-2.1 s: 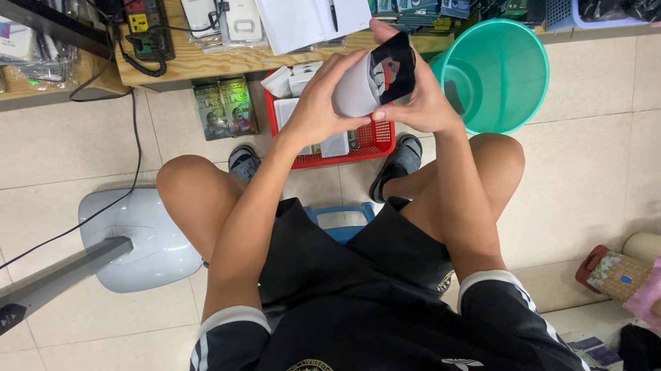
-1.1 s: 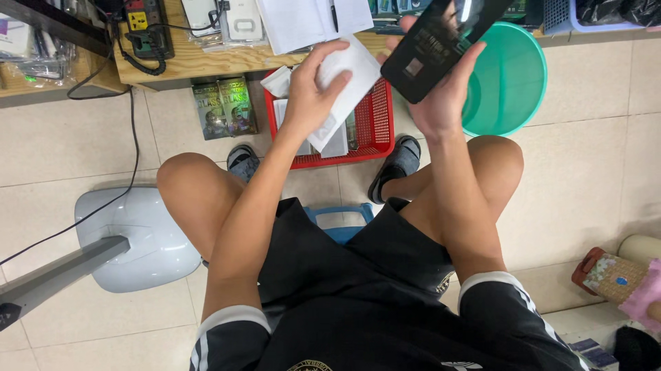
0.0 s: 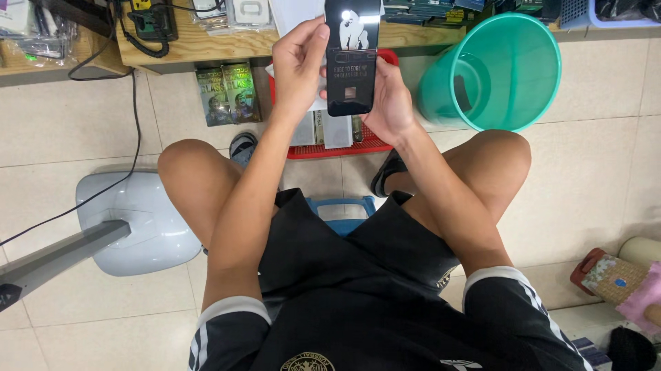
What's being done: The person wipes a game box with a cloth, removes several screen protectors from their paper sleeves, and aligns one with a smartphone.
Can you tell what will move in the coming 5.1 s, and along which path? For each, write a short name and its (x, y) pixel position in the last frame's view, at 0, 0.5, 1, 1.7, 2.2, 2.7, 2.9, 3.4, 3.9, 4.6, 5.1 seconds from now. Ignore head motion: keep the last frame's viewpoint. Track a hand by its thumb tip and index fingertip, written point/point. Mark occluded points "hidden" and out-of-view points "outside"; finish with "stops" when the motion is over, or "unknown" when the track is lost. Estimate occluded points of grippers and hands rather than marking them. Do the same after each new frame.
black glass screen protector: (351, 54) (352, 63) (361, 72) (362, 63) (381, 65) (373, 62) (371, 62) (371, 60) (370, 59) (368, 59) (378, 45)
white paper sleeve: (321, 67) (320, 73) (332, 73) (330, 76) (345, 74) (338, 76) (338, 78) (337, 75) (337, 73) (335, 73) (334, 57)
left hand: (324, 30)/(334, 19) (332, 34)/(338, 22) (341, 44)/(347, 35) (335, 38)/(337, 23) (359, 79)/(358, 27) (349, 60)/(350, 25) (348, 58)/(350, 25) (345, 57)/(349, 26) (347, 56)/(350, 26) (347, 58)/(347, 27) (328, 36)/(280, 2)
right hand: (375, 54)/(333, 54) (374, 59)/(365, 63) (395, 44)/(373, 70) (389, 54)/(377, 76) (409, 54)/(397, 75) (403, 51)/(398, 77) (401, 55)/(380, 67) (400, 55)/(403, 82) (400, 55)/(408, 89) (397, 52)/(389, 69) (405, 44)/(402, 74)

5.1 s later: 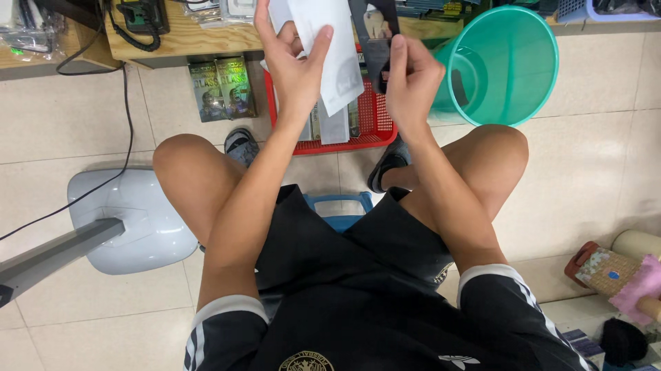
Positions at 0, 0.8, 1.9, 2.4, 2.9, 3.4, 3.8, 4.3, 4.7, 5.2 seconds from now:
black glass screen protector: (376, 39) (341, 52) (345, 46) (342, 51) (342, 51) (335, 55) (351, 78) (351, 83) (341, 76) (383, 73)
white paper sleeve: (330, 52) (320, 61) (318, 58) (317, 63) (317, 62) (311, 63) (335, 59) (338, 61) (315, 44) (328, 56)
left hand: (325, 30)/outside (334, 31)/(335, 32) (311, 20)/(311, 42) (312, 21)/(315, 40) (313, 22)/(327, 20) (321, 24)/(326, 25) (350, 47)/(350, 45) (356, 51)/(356, 47) (337, 42)/(324, 27) (314, 23)/(327, 28)
right hand: (404, 38)/(400, 69) (363, 52)/(366, 27) (364, 60)/(352, 50) (363, 61)/(352, 50) (362, 62)/(352, 49) (356, 69)/(345, 53) (368, 51)/(366, 40) (389, 41)/(378, 35) (319, 93)/(348, 39) (379, 59)/(398, 22)

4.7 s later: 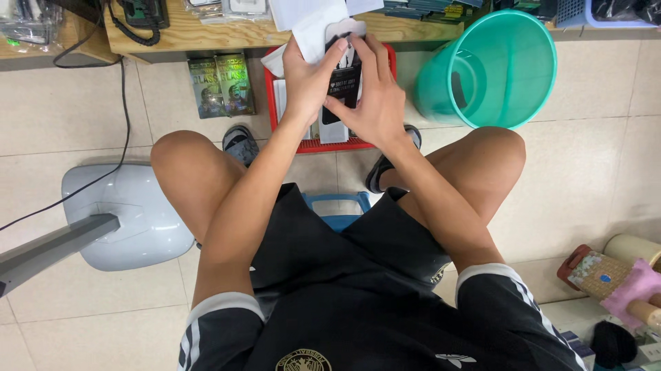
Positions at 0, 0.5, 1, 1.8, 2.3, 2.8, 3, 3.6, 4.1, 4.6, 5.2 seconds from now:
black glass screen protector: (344, 74) (385, 72) (408, 59) (414, 57) (462, 42) (437, 48) (426, 52) (403, 47) (378, 70) hidden hidden
white paper sleeve: (318, 41) (332, 54) (337, 71) (341, 75) (343, 105) (347, 123) (346, 127) (372, 116) (362, 116) (345, 105) (343, 92)
left hand: (340, 40)/(327, 25) (318, 20)/(331, 26) (343, 36)/(336, 45) (364, 72)/(352, 41) (359, 54)/(360, 62) (378, 84)/(376, 97) (378, 88)/(367, 100) (382, 85)/(371, 99) (374, 74)/(356, 92) (359, 57)/(361, 66) (352, 47)/(354, 47)
right hand: (321, 91)/(351, 37) (382, 58)/(402, 22) (416, 47)/(379, 15) (418, 44)/(380, 27) (525, 18)/(456, 9) (503, 24)/(427, 2) (486, 27)/(415, 16) (456, 24)/(401, 4) (442, 23)/(394, 19) (360, 75)/(357, 53) (360, 66)/(367, 49)

